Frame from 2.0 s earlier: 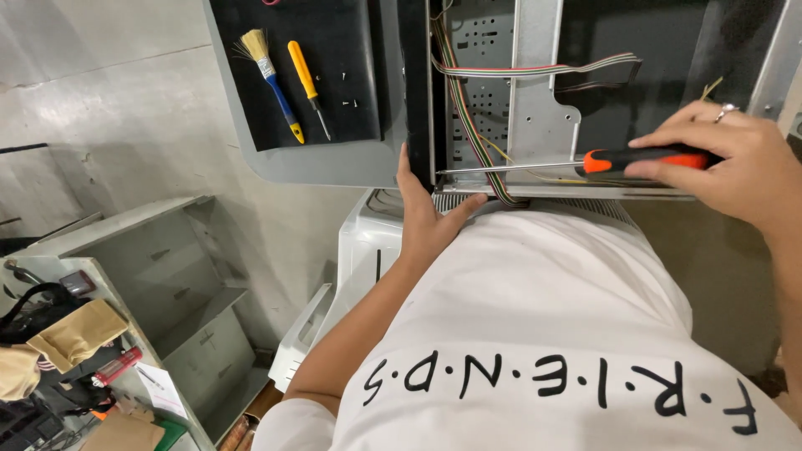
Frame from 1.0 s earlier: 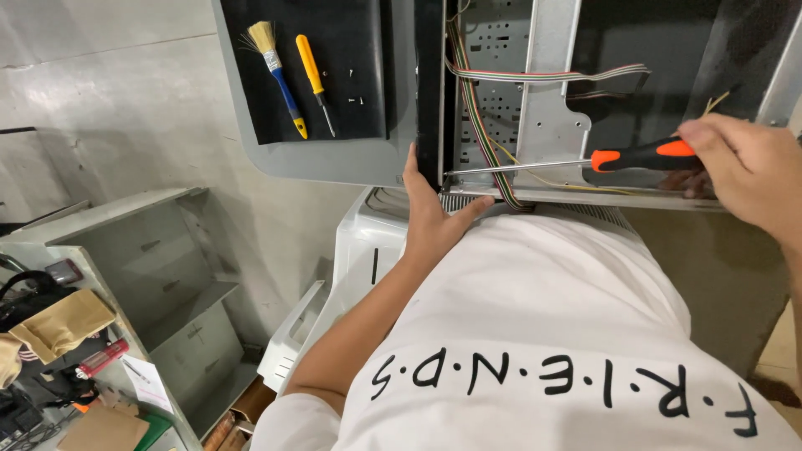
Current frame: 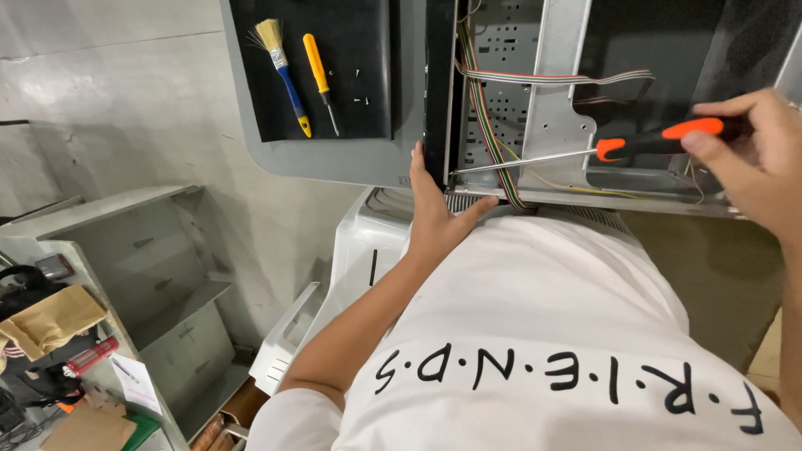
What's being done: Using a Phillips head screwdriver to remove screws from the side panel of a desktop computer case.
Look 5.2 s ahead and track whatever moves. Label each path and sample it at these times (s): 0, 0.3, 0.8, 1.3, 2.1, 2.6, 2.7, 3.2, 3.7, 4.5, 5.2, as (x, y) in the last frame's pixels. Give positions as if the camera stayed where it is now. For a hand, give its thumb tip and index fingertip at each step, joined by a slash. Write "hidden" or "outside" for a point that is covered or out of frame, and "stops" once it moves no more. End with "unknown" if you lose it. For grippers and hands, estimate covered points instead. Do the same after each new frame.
orange and black screwdriver: (612, 149) (611, 154) (612, 167) (616, 140) (600, 100) (590, 83) (585, 78) (590, 75) (590, 86) (619, 152) (620, 156)
left hand: (493, 198)/(419, 146) (493, 199)/(418, 147) (493, 199)/(419, 146) (477, 188)/(423, 144) (468, 172)/(462, 156) (464, 170)/(462, 172) (463, 169)/(459, 173) (462, 170)/(458, 172) (476, 175)/(460, 171) (466, 175)/(467, 171) (466, 177)/(470, 174)
right hand: (691, 135)/(703, 113) (667, 169)/(693, 118) (694, 141)/(685, 154) (680, 138)/(670, 121) (675, 21)/(685, 53) outside/(643, 18) outside/(631, 30) outside/(656, 40) (683, 0)/(708, 34) (686, 142)/(705, 122) (685, 148)/(702, 129)

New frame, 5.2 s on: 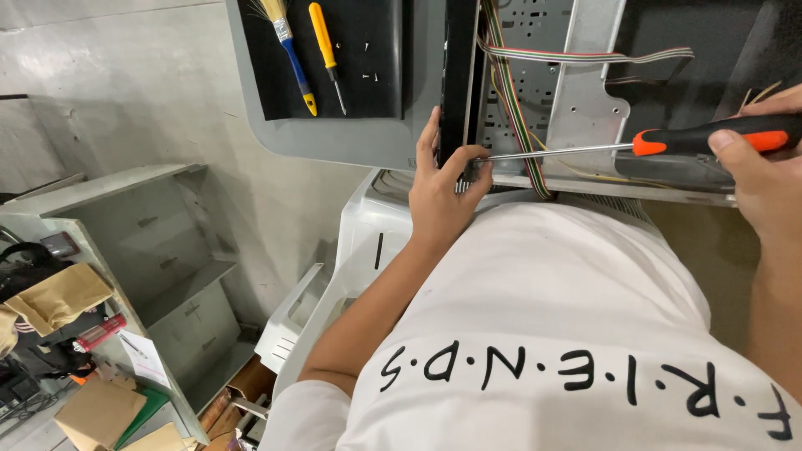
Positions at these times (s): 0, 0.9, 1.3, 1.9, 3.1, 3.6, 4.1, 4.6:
orange and black screwdriver: (649, 143) (636, 168) (632, 168) (633, 171) (633, 169) stops
left hand: (483, 163)/(487, 160) (491, 165)/(485, 152) (486, 162)/(486, 162) (482, 166)/(484, 167) (498, 182)/(416, 114) (492, 193)/(429, 117) stops
right hand: (724, 135)/(745, 114) (721, 162)/(734, 170) (735, 162)/(734, 166) (741, 153)/(730, 180) (678, 203)/(711, 148) (684, 168)/(677, 175) (666, 181)/(688, 133) (675, 185)/(688, 144)

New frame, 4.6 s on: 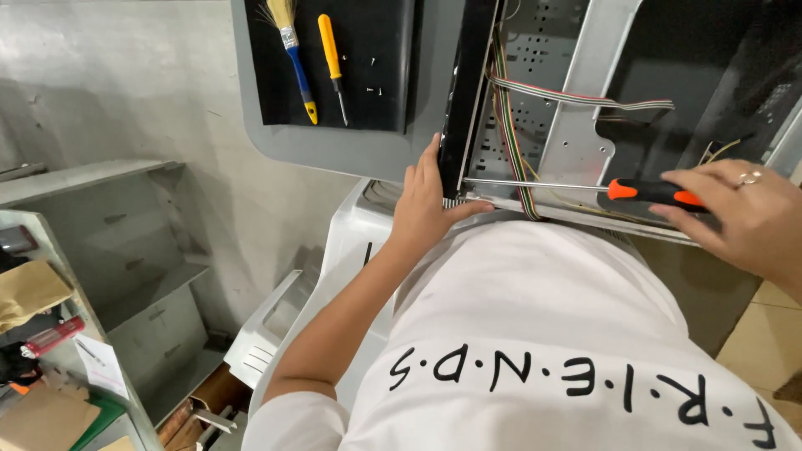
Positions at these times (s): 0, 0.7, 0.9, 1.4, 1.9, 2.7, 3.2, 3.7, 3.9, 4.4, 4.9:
orange and black screwdriver: (622, 189) (622, 189) (618, 206) (624, 191) (624, 189) (625, 185) (611, 225) (624, 179) (618, 208) (626, 181) (619, 184)
right hand: (659, 210)/(671, 175) (645, 206)/(646, 173) (647, 209)/(637, 209) (648, 205)/(658, 179) (651, 211)/(667, 177) (642, 198)/(658, 169) (635, 221)/(625, 259) (643, 188)/(658, 168) (636, 203)/(641, 224) (637, 192)/(649, 167) (626, 177)/(623, 213)

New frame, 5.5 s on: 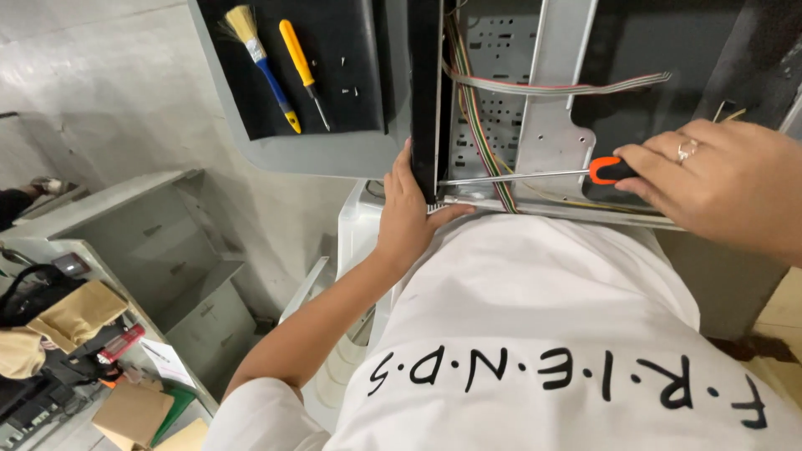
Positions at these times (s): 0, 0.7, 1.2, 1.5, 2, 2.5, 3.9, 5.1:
orange and black screwdriver: (604, 170) (604, 168) (610, 211) (608, 209) (619, 192) (621, 194) (689, 176) (658, 179)
left hand: (472, 209)/(407, 144) (472, 211)/(405, 143) (468, 220)/(402, 145) (461, 232)/(403, 140) (399, 140)/(410, 93) (444, 166)/(410, 83) (438, 175)/(448, 167) (388, 134)/(401, 134)
right hand: (618, 182)/(631, 151) (626, 180)/(639, 156) (632, 205)/(630, 222) (621, 236)/(616, 197) (639, 211)/(625, 181) (624, 221)/(636, 194) (685, 209)/(701, 189) (650, 202)/(655, 188)

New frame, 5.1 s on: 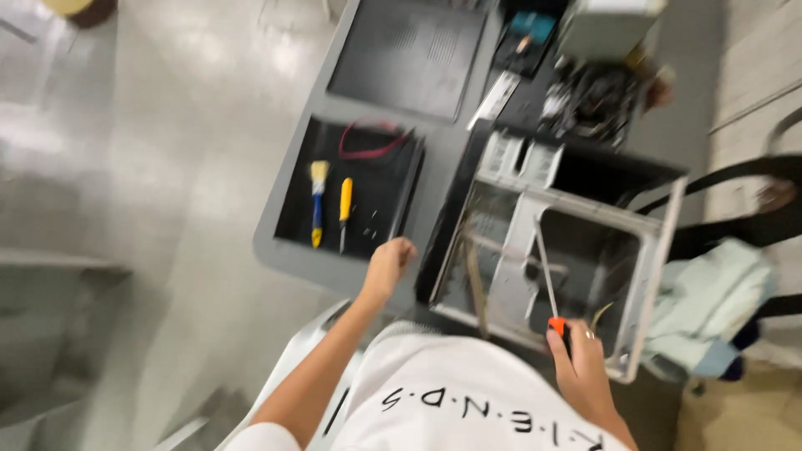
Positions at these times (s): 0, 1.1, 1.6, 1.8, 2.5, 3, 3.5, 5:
orange and black screwdriver: (556, 322) (664, 330) (672, 346) (644, 337) (644, 330) (644, 327) (501, 278) (488, 271)
open desktop computer case: (551, 244) (551, 244) (565, 240) (549, 238) (523, 251) (537, 246) (546, 252) (539, 247)
left hand: (405, 256)/(413, 259) (430, 238)/(431, 232) (416, 219)/(422, 213) (409, 219)/(418, 218) (404, 222)/(411, 219) (420, 227)/(422, 219) (423, 234)/(420, 231) (399, 267)/(407, 252)
right hand: (553, 332)/(555, 331) (621, 320)/(642, 325) (641, 313)/(666, 321) (629, 293)/(627, 277) (641, 330)/(635, 317) (612, 322)/(633, 327) (476, 289)/(486, 287) (465, 286)/(462, 264)

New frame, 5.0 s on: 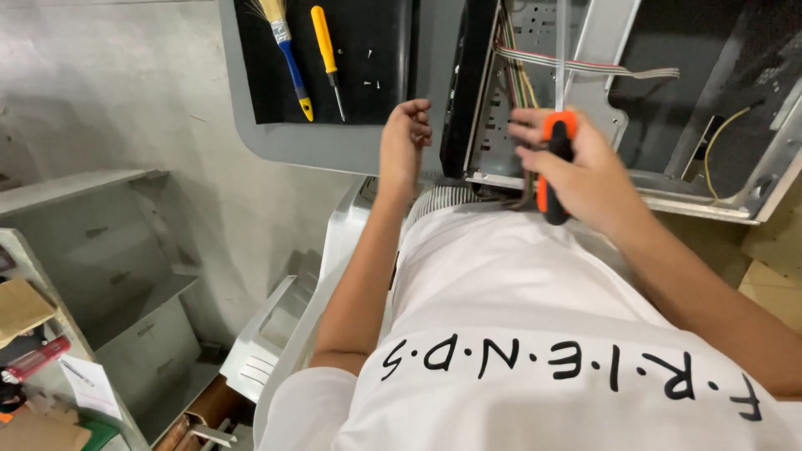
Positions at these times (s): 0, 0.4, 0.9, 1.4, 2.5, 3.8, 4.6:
orange and black screwdriver: (560, 124) (627, 185) (617, 227) (624, 221) (729, 196) (646, 199) (649, 185)
small silver screw: hidden hidden (446, 147) (460, 151) (633, 30) hidden hidden
left hand: (420, 132)/(427, 105) (405, 120)/(418, 124) (436, 133)/(460, 109) (456, 139)/(467, 115) (487, 168)/(508, 181) (463, 167)/(436, 113) (457, 171)/(430, 118)
right hand: (522, 157)/(514, 118) (619, 201)/(617, 177) (618, 242)/(603, 213) (622, 229)/(616, 198) (710, 211)/(728, 198) (646, 220)/(642, 202) (657, 211)/(642, 173)

